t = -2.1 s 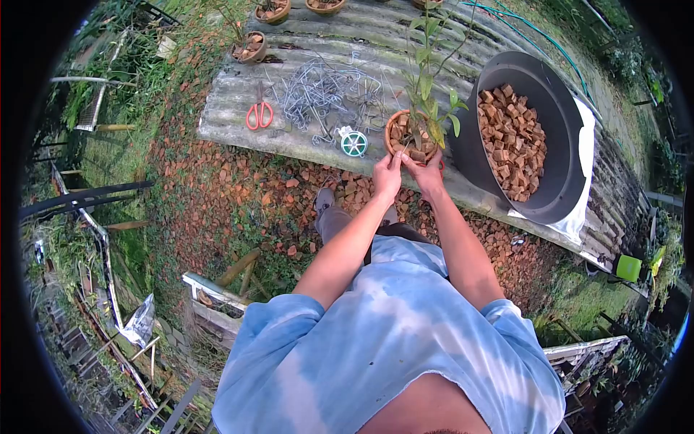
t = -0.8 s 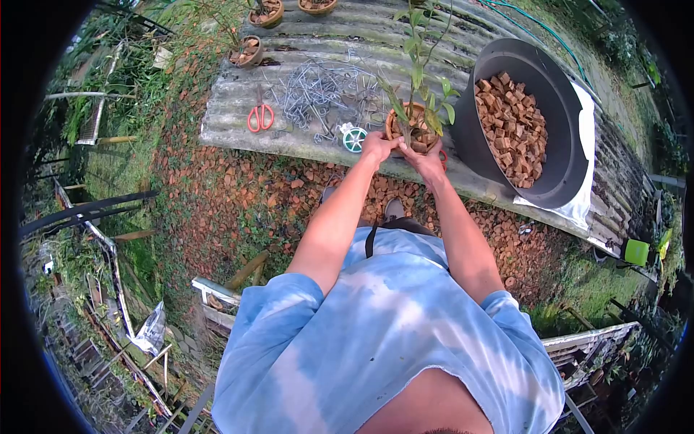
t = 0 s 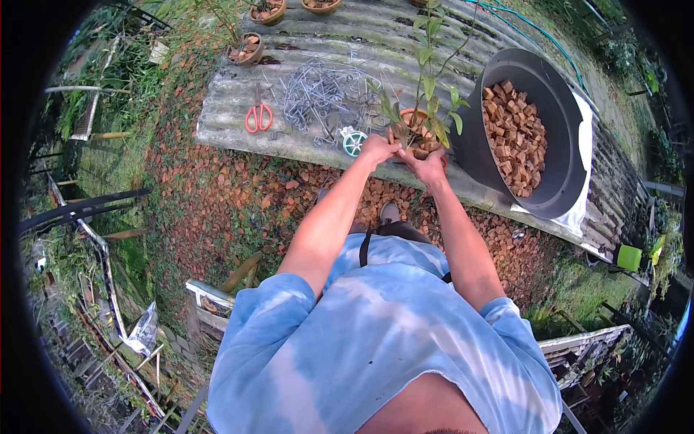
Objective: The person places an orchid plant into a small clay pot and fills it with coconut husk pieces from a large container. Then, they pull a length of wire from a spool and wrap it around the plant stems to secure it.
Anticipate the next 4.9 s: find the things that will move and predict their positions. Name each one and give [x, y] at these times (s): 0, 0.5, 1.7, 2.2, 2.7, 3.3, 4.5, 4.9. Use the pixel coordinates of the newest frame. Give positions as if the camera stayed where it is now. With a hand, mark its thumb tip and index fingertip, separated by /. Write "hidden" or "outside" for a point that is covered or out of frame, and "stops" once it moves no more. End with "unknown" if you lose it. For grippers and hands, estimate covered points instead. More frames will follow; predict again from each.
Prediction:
green and white wire spool: [355, 143] [355, 143] [355, 143] [355, 143] [355, 143] [352, 142] [341, 125] [338, 120]
left hand: [401, 144]/[392, 153] [409, 151]/[406, 150] [406, 152]/[403, 149] [390, 164]/[377, 152] [315, 199]/[314, 197] [295, 168]/[295, 164] [331, 126]/[339, 114] [324, 122]/[336, 116]
right hand: [402, 151]/[434, 143] [408, 154]/[430, 143] [407, 154]/[425, 142] [412, 165]/[421, 166] [344, 188]/[349, 189] [345, 153]/[365, 131] [349, 153]/[370, 114] [362, 127]/[362, 113]

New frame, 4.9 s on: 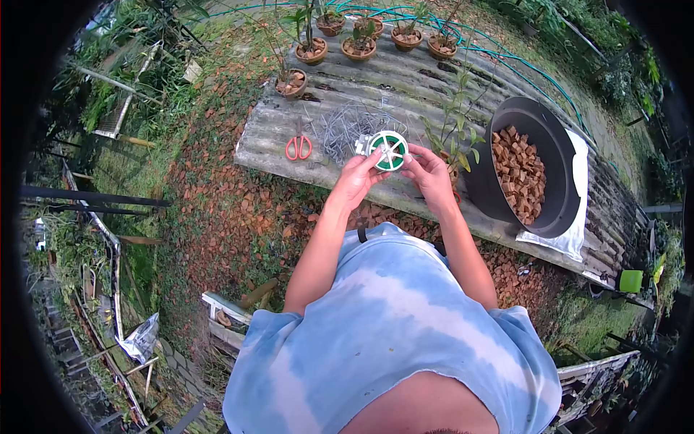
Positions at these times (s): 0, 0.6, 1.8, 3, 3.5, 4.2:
green and white wire spool: [387, 151] [393, 156] [345, 153] [331, 162] [313, 157] [327, 160]
left hand: [377, 151]/[384, 147] [383, 158]/[390, 154] [345, 163]/[336, 147] [324, 163]/[326, 152] [308, 158]/[299, 144] [324, 163]/[305, 145]
right hand: [406, 157]/[404, 147] [423, 158]/[417, 155] [370, 166]/[372, 170] [385, 152]/[387, 160] [355, 170]/[359, 162] [363, 165]/[360, 163]

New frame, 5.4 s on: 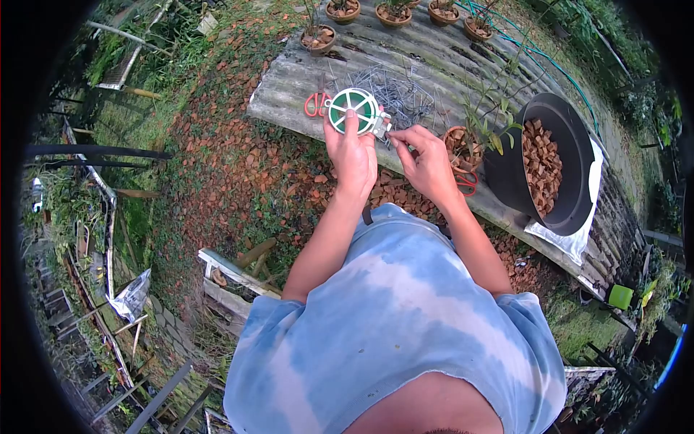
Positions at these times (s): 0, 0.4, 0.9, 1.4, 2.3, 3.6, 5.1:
green and white wire spool: [354, 113] [357, 112] [378, 113] [381, 118] [380, 108] [378, 114] [403, 151]
short piece of green tie wire: [389, 133] hidden hidden hidden hidden hidden [456, 204]
left hand: [351, 110]/[339, 95] [353, 113]/[341, 98] [391, 127]/[392, 105] [396, 134]/[398, 121] [397, 121]/[398, 109] [397, 136]/[402, 127] [402, 162]/[408, 140]
right hand: [398, 143]/[393, 134] [390, 134]/[390, 115] [403, 124]/[401, 118] [407, 127]/[407, 122] [416, 117]/[413, 118] [413, 112]/[404, 118] [457, 202]/[448, 206]

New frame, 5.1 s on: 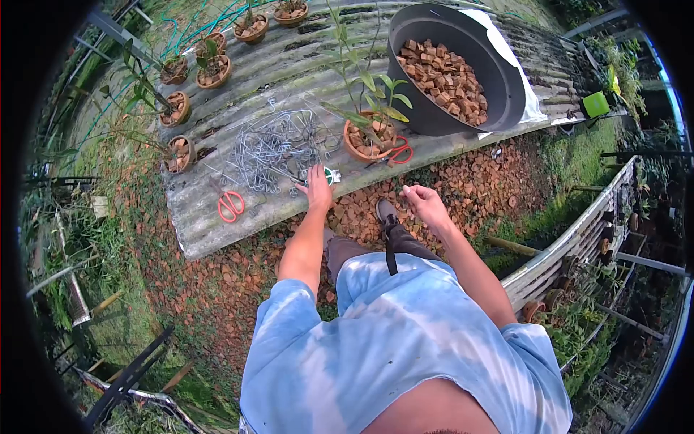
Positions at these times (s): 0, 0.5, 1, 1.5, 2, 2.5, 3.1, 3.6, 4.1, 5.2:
green and white wire spool: [325, 177] [346, 183] stops
short piece of green tie wire: [406, 190] [396, 180] [395, 173] [390, 157] [383, 136] [371, 126] [372, 126] [379, 133] [373, 133] [370, 131]
left hand: [333, 187]/[321, 165] [395, 181]/[394, 177] [393, 175]/[392, 176] [381, 164]/[375, 159] [351, 135]/[343, 128] [358, 135]/[354, 114] [362, 130]/[357, 119] stops
right hand: [406, 188]/[401, 197] [397, 184]/[397, 185] [400, 167]/[394, 166] [412, 153]/[403, 149] [401, 135]/[396, 132] [387, 122]/[381, 119] [389, 124]/[389, 119] [400, 140]/[397, 138] [389, 139]/[387, 134] [377, 136]/[377, 134]

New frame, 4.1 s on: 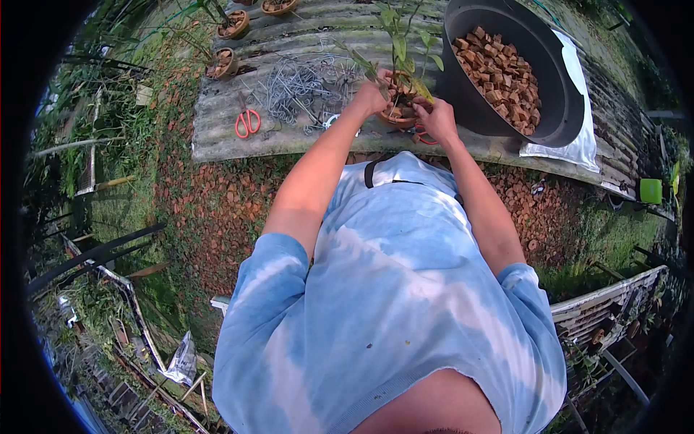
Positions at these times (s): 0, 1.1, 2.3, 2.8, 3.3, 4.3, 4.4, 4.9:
right hand: [416, 107]/[416, 102] [403, 98]/[405, 98] [401, 96]/[404, 92] [395, 96]/[400, 91] [396, 94]/[401, 90] [402, 96]/[403, 93] [404, 96]/[405, 93] [398, 94]/[400, 84]

